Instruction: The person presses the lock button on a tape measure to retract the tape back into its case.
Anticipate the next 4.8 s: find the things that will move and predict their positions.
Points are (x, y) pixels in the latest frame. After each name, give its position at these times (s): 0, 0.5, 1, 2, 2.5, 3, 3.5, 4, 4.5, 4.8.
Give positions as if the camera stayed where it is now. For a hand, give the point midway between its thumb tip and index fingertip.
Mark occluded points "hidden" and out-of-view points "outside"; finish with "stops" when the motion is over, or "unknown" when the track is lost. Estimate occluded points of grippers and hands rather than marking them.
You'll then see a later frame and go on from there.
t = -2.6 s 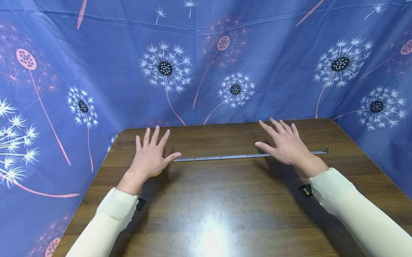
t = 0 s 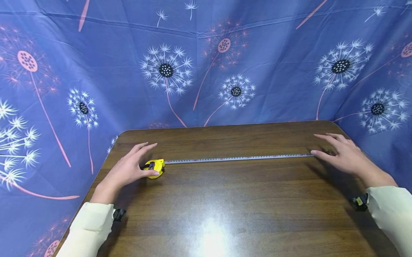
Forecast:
left hand: (159, 159) (159, 163) (160, 166) stops
right hand: (320, 143) (324, 148) (328, 153) (331, 156) (332, 155) (333, 156) (334, 156) (334, 156) (335, 155) (337, 151)

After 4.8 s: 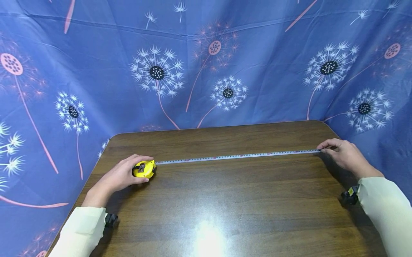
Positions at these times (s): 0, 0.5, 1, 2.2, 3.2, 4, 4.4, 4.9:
yellow tape measure: (144, 169) (142, 167) (138, 163) (132, 157) stops
left hand: (152, 170) (150, 169) (147, 164) (141, 159) stops
right hand: (327, 151) (331, 146) (335, 141) (337, 137) stops

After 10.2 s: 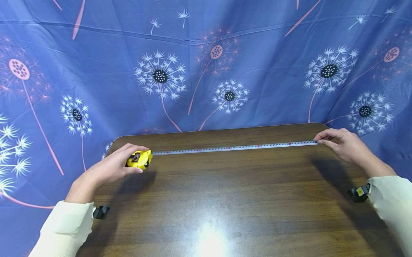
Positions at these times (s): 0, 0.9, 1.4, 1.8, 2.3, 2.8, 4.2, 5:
right hand: (325, 142) (318, 146) (315, 147) (313, 148) (310, 148) (308, 148) (301, 151) (298, 150)

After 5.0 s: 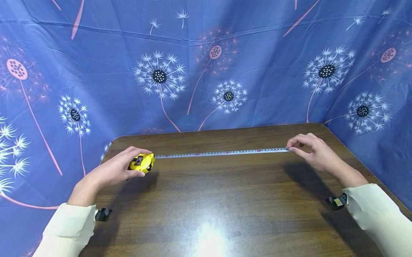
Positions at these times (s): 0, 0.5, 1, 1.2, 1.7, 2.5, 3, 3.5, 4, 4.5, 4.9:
yellow tape measure: (142, 163) (143, 163) (144, 163) (145, 163) (146, 163) (149, 163) (150, 164) (150, 165) (152, 165) stops
left hand: (149, 165) (150, 164) (151, 165) (152, 165) (154, 165) (157, 165) (159, 166) (158, 166) (161, 166) stops
right hand: (296, 150) (294, 150) (291, 151) (290, 151) (289, 151) (286, 152) (283, 149) (279, 149) (276, 150) (273, 150) (272, 150)

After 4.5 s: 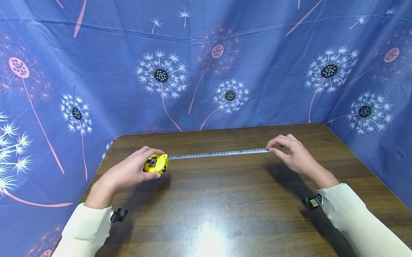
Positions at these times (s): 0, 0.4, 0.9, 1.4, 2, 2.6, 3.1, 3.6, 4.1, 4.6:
yellow tape measure: (156, 164) (156, 164) (157, 165) (160, 165) (162, 166) (165, 166) (166, 165) (168, 164) (170, 164) (172, 165)
right hand: (275, 150) (274, 150) (271, 151) (268, 153) (265, 154) (263, 154) (261, 154) (257, 153) (255, 155) (251, 156)

